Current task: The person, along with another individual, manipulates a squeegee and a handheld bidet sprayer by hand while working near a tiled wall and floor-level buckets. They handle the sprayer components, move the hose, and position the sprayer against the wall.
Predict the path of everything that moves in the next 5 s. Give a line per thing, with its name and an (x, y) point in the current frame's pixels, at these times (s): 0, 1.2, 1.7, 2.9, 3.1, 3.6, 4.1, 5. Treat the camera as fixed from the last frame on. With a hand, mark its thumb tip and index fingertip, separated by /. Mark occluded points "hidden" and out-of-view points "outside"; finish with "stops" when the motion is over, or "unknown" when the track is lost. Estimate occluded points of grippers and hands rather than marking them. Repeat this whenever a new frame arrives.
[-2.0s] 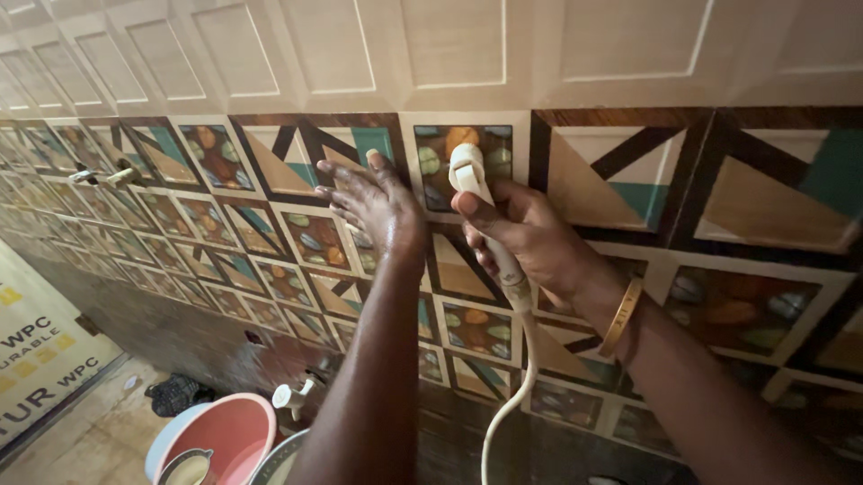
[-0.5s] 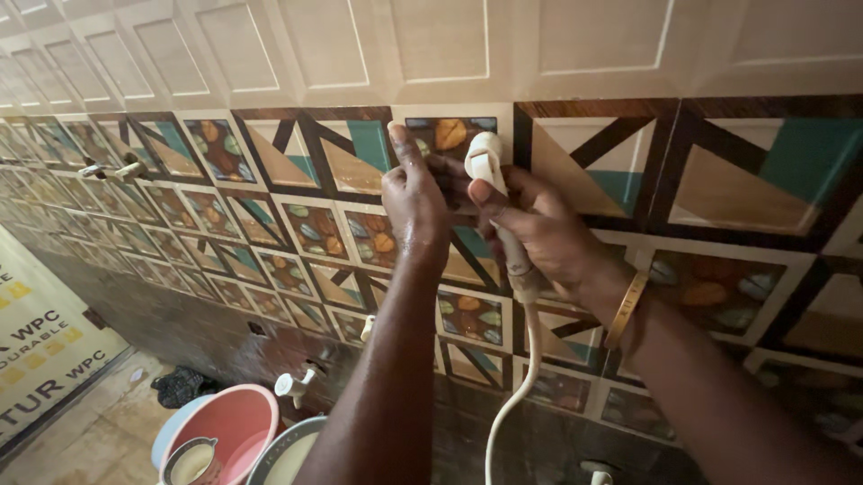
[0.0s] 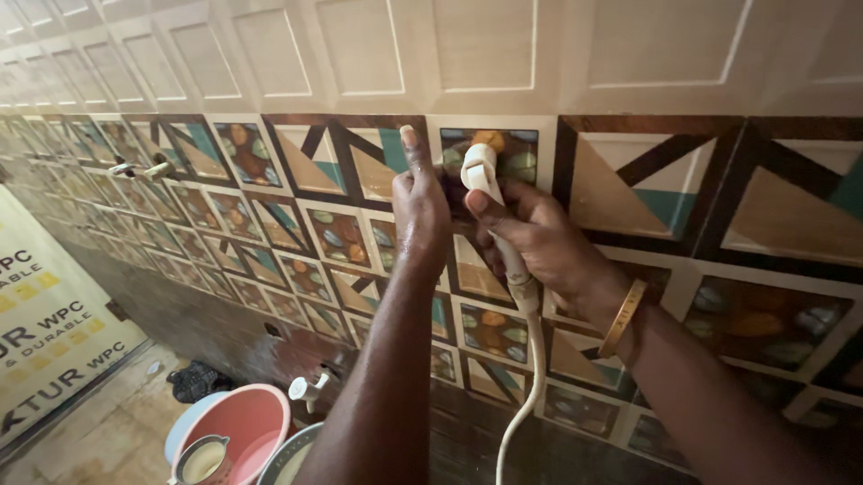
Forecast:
white handheld bidet sprayer with hose: (496, 216) (541, 218) (570, 226) (507, 285) (499, 302) (517, 298) (541, 241) (663, 150)
left hand: (405, 134)/(455, 186) (439, 140)/(475, 178) (502, 119)/(535, 163) (371, 215)/(414, 200) (371, 214)/(411, 198) (367, 202)/(402, 202) (388, 183)/(406, 202) (560, 97)/(525, 34)
right hand: (475, 198)/(469, 210) (516, 192)/(508, 194) (540, 195)/(530, 196) (498, 275)/(462, 283) (497, 279)/(455, 311) (502, 260)/(468, 302) (538, 205)/(494, 224) (696, 93)/(616, 119)

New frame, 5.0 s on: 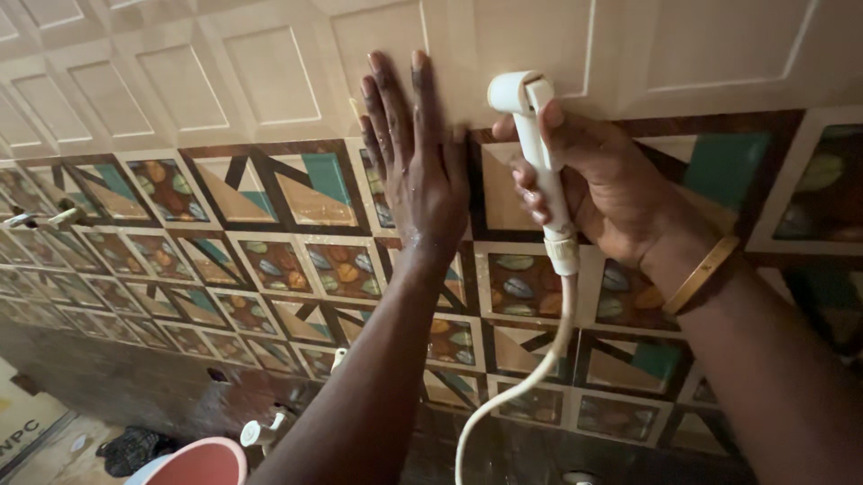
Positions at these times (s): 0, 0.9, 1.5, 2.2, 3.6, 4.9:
white handheld bidet sprayer with hose: (542, 162) (489, 191) (468, 198) (473, 216) (466, 229) (468, 234)
left hand: (458, 119)/(417, 64) (422, 183)/(384, 137) (341, 103)/(274, 80) (323, 226)/(299, 263) (340, 173)/(301, 201) (352, 178)/(318, 206)
right hand: (554, 112)/(504, 136) (485, 145)/(450, 168) (462, 157)/(429, 177) (460, 176)/(430, 197) (449, 193)/(427, 209) (450, 199)/(426, 217)

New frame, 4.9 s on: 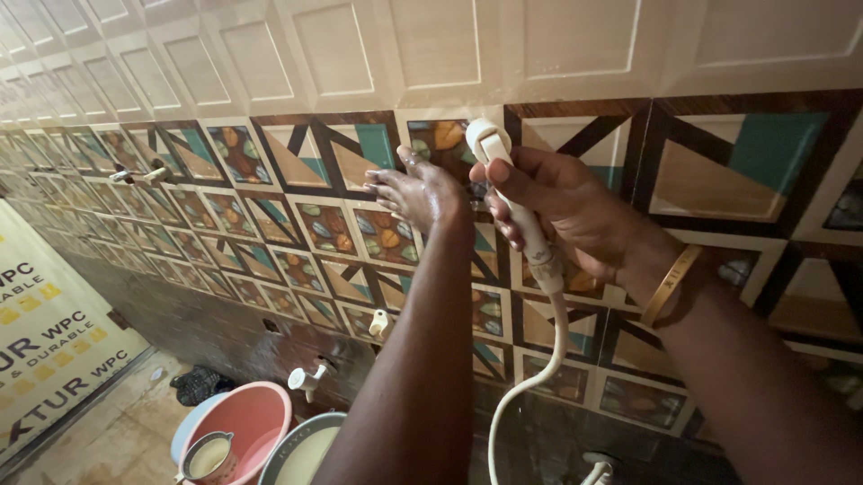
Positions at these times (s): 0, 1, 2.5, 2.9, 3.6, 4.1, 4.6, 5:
white handheld bidet sprayer with hose: (514, 199) (538, 199) (542, 192) (537, 198) (545, 197) (550, 193) (551, 187) (542, 184)
left hand: (402, 150)/(368, 176) (444, 150)/(393, 175) (459, 147)/(397, 159) (462, 148)/(398, 158) (459, 147)/(397, 160) (468, 134)/(404, 132) (463, 132)/(401, 130) (432, 130)/(374, 135)
right hand: (499, 162)/(474, 183) (523, 165)/(498, 183) (530, 158)/(506, 177) (522, 167)/(502, 181) (531, 164)/(511, 183) (537, 157)/(516, 177) (539, 153)/(517, 173) (527, 148)/(507, 169)

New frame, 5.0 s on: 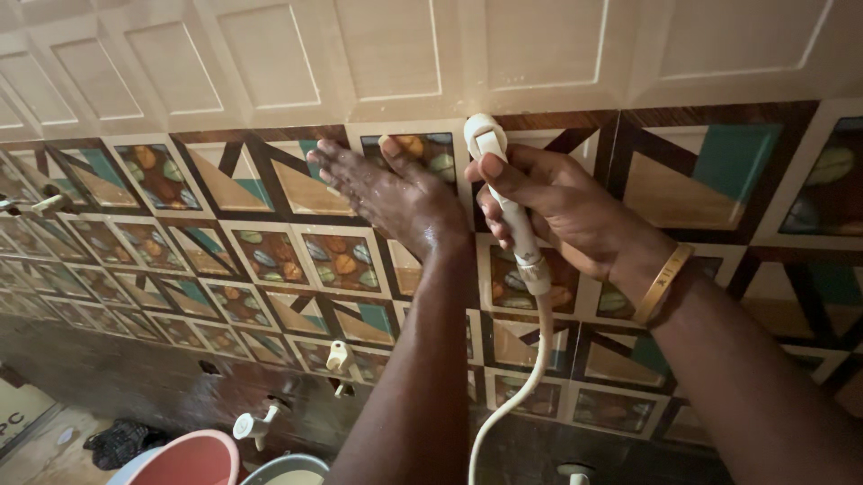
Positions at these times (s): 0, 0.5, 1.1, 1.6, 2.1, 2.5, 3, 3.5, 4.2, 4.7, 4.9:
white handheld bidet sprayer with hose: (508, 199) (482, 203) (469, 217) (465, 223) (460, 229) (461, 237) (478, 246) (469, 243) (430, 235) (393, 235) (374, 234)
left hand: (384, 142)/(317, 148) (372, 150)/(308, 158) (374, 154)/(312, 157) (373, 160)/(311, 163) (378, 165)/(315, 165) (383, 179)/(318, 169) (294, 190)/(314, 182) (334, 162)/(390, 168) (401, 196)/(417, 211) (375, 203)/(396, 208) (343, 202)/(374, 205)
right hand: (491, 162)/(469, 184) (463, 167)/(444, 186) (445, 179)/(427, 198) (442, 189)/(424, 209) (436, 198)/(420, 215) (436, 209)/(425, 220) (455, 218)/(446, 229) (445, 217)/(438, 223) (398, 232)/(396, 212) (364, 241)/(370, 212) (354, 251)/(373, 222)

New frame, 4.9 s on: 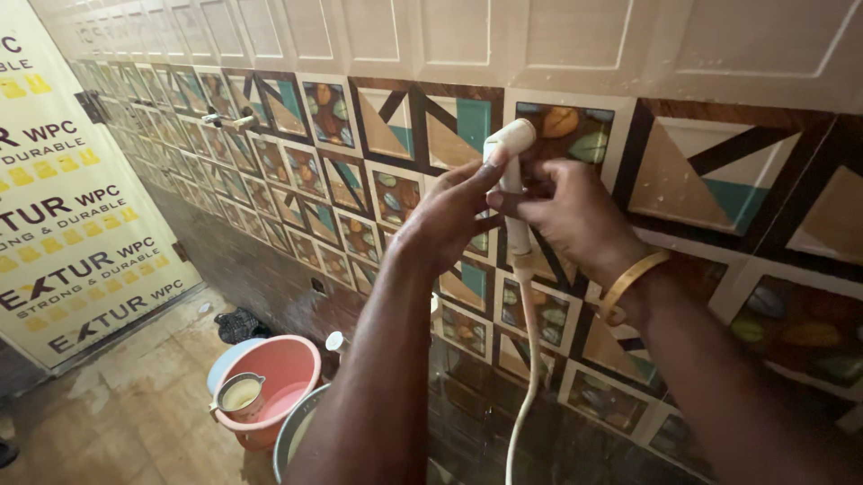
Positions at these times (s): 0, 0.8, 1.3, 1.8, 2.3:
white handheld bidet sprayer with hose: (514, 193) (476, 210) (474, 212) (468, 220) (459, 233)
left hand: (498, 154)/(517, 167) (522, 175)/(506, 183) (515, 185)/(504, 182) (497, 191)/(491, 193) (492, 203)/(485, 198)
right hand: (493, 203)/(513, 182) (578, 113)/(537, 132) (568, 126)/(531, 136) (553, 156)/(530, 154) (535, 158)/(502, 161)

